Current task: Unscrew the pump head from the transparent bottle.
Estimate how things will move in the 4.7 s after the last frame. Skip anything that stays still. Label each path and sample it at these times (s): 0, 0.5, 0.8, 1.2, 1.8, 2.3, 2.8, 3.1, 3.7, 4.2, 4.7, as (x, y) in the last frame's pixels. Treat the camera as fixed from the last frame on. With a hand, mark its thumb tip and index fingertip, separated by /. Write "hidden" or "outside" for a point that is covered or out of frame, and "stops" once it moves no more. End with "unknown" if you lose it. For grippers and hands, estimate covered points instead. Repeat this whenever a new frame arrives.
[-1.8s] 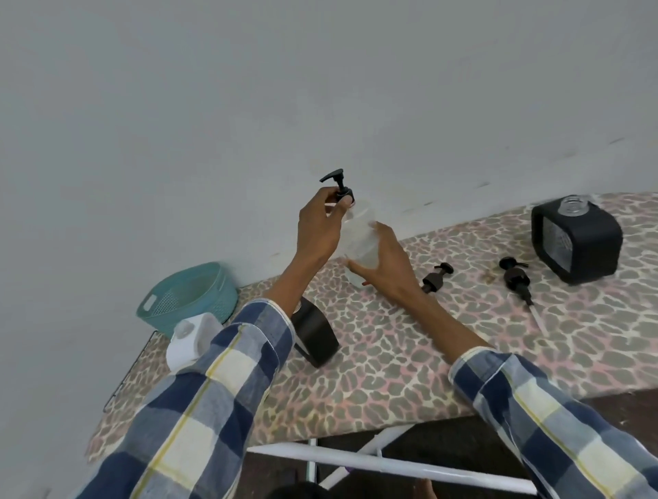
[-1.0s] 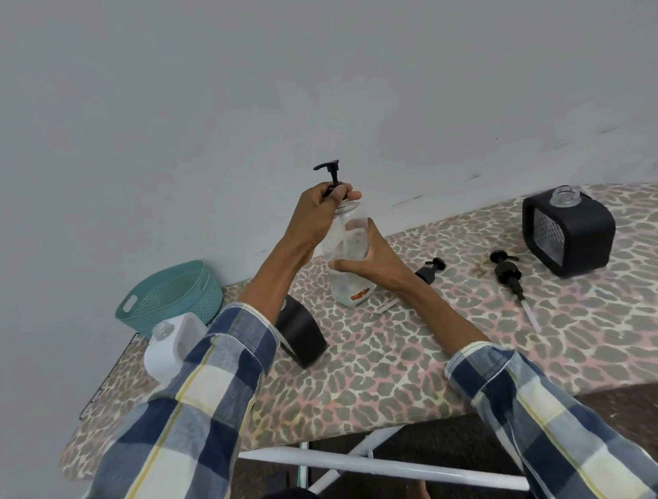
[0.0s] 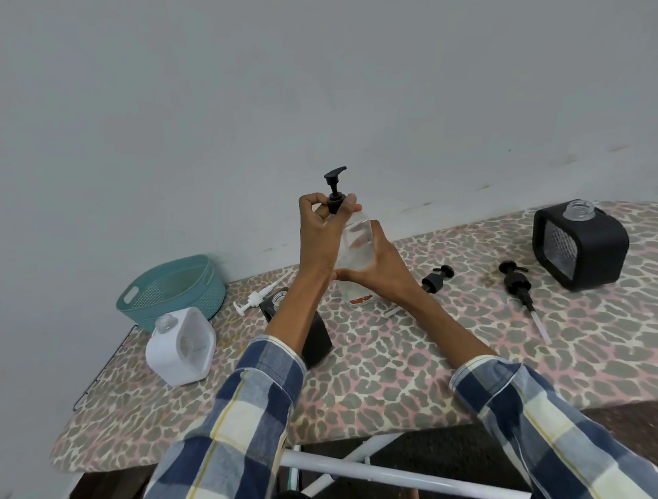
transparent plastic bottle: (356, 252) (355, 252) (352, 253) (353, 252) (354, 253) (355, 253) (354, 255) (354, 255) (356, 238) (353, 243) (353, 244)
black pump head with long tube: (335, 199) (333, 200) (335, 200) (335, 197) (334, 196) (334, 198) (334, 198) (336, 195) (276, 154) (229, 177) (244, 179)
left hand: (352, 198)/(334, 200) (350, 196)/(334, 201) (334, 201)/(342, 205) (335, 198)/(349, 200) (340, 202)/(342, 205) (343, 205)/(342, 205) (339, 209)/(343, 207) (343, 200)/(334, 202) (288, 152)/(286, 158) (238, 164)/(233, 179) (251, 175)/(253, 180)
right hand: (328, 270)/(353, 229) (328, 270)/(353, 231) (327, 273)/(351, 231) (327, 273)/(351, 231) (329, 274)/(352, 233) (329, 274)/(352, 232) (330, 274)/(352, 233) (327, 274)/(351, 231) (335, 262)/(362, 203) (338, 270)/(362, 212) (337, 268)/(362, 213)

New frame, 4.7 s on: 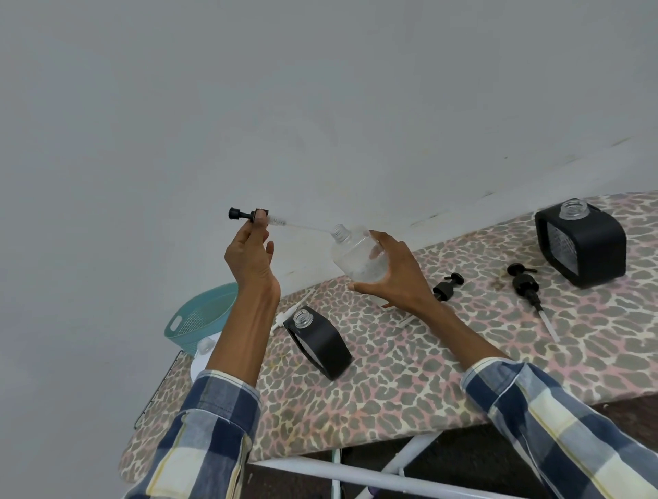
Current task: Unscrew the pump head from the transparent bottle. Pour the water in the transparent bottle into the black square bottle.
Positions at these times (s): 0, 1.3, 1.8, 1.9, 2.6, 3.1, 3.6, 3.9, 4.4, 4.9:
transparent plastic bottle: (363, 261) (361, 262) (365, 259) (365, 260) (370, 261) (367, 263) (355, 272) (361, 270) (349, 281) (360, 268)
black pump head with long tube: (259, 217) (254, 203) (213, 216) (217, 219) (218, 274) (258, 254) (312, 293) (339, 308) (339, 308) hidden
black square bottle: (319, 343) (319, 343) (319, 343) (319, 343) (319, 343) (319, 343) (319, 343) (319, 343) (294, 369) (311, 356)
left hand: (266, 212)/(268, 215) (258, 190)/(257, 207) (215, 203)/(228, 225) (220, 206)/(235, 227) (216, 263)/(223, 271) (267, 252)/(257, 248) (309, 298)/(305, 287) (278, 293)/(289, 292) (284, 330)/(296, 324) (332, 334)/(313, 319)
right hand: (350, 285)/(369, 232) (348, 286)/(367, 234) (348, 284)/(368, 233) (348, 284)/(368, 233) (349, 279)/(372, 234) (346, 281)/(367, 235) (339, 296)/(356, 249) (343, 297)/(362, 253) (340, 312)/(355, 260) (356, 300)/(362, 242)

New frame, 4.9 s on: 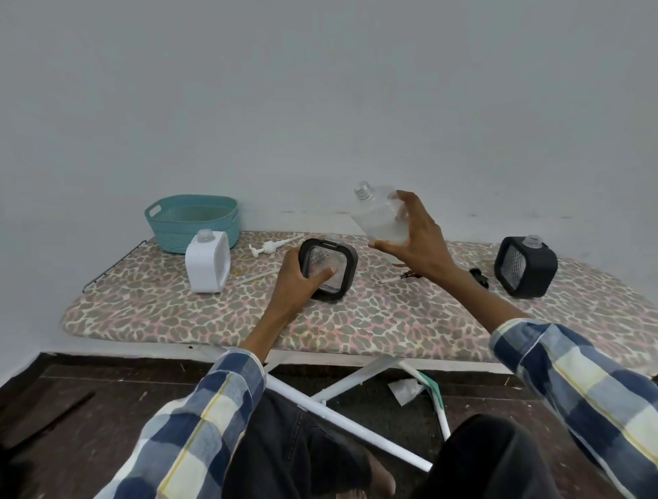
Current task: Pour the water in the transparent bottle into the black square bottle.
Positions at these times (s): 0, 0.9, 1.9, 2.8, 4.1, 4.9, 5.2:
transparent plastic bottle: (383, 220) (404, 251) (406, 261) (407, 255) (407, 252) stops
right hand: (370, 244)/(393, 200) (395, 283)/(406, 233) (398, 290)/(406, 240) (403, 283)/(408, 232) (404, 278)/(406, 227) (408, 275)/(407, 224) (409, 274)/(406, 224)

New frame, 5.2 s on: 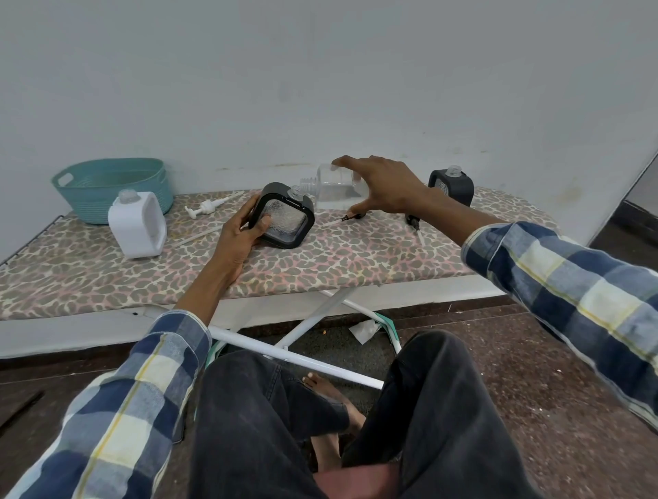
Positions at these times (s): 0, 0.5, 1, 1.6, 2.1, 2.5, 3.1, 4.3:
right hand: (346, 212)/(338, 164) (347, 210)/(337, 163) (348, 206)/(335, 158) (348, 205)/(334, 156) (348, 204)/(333, 155) stops

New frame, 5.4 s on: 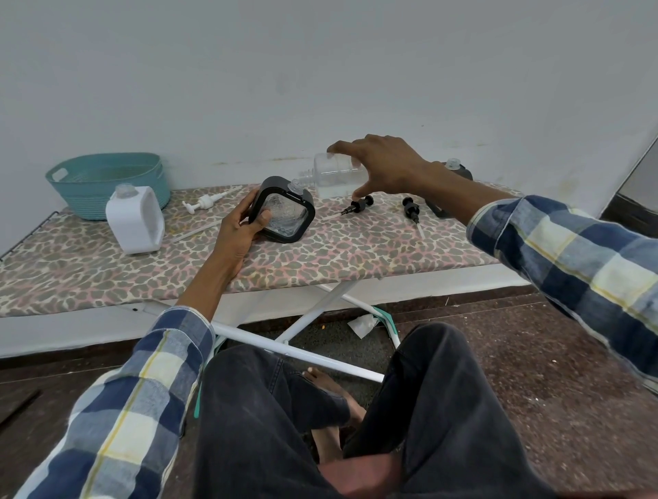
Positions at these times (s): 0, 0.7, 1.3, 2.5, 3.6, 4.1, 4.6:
transparent plastic bottle: (339, 175) (339, 175) (337, 174) (332, 182) (359, 184) (358, 177) (358, 177)
left hand: (271, 215)/(261, 192) (271, 214)/(261, 192) (271, 215)/(261, 192) (267, 215)/(256, 196) (262, 223)/(259, 208) (273, 223)/(262, 204) (275, 222)/(264, 204)
right hand: (349, 194)/(332, 144) (349, 194)/(332, 145) (349, 194)/(332, 144) (337, 209)/(335, 161) (349, 181)/(361, 180) (395, 202)/(395, 193) (402, 211)/(402, 209)

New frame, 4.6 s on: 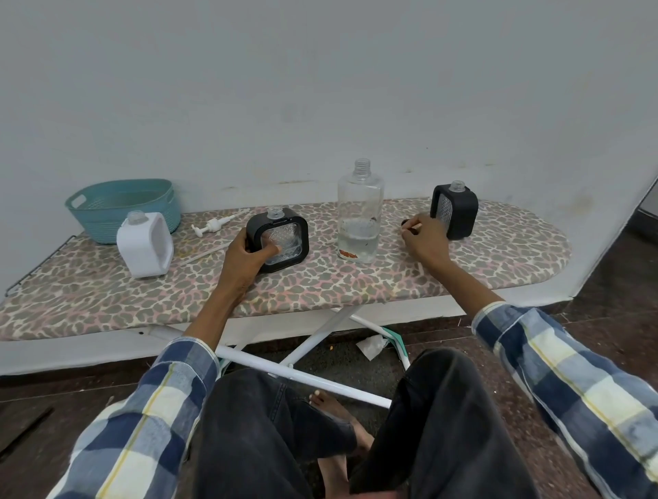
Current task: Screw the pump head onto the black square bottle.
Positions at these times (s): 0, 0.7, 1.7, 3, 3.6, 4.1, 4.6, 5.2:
black pump head with short tube: (413, 226) (332, 196) (279, 184) (274, 206) stops
right hand: (407, 234)/(406, 231) (326, 203)/(337, 194) (278, 189)/(278, 178) (275, 211)/(273, 203) (271, 212)/(285, 207) (272, 209)/(279, 203) (273, 210)/(273, 205) (273, 211)/(271, 206)

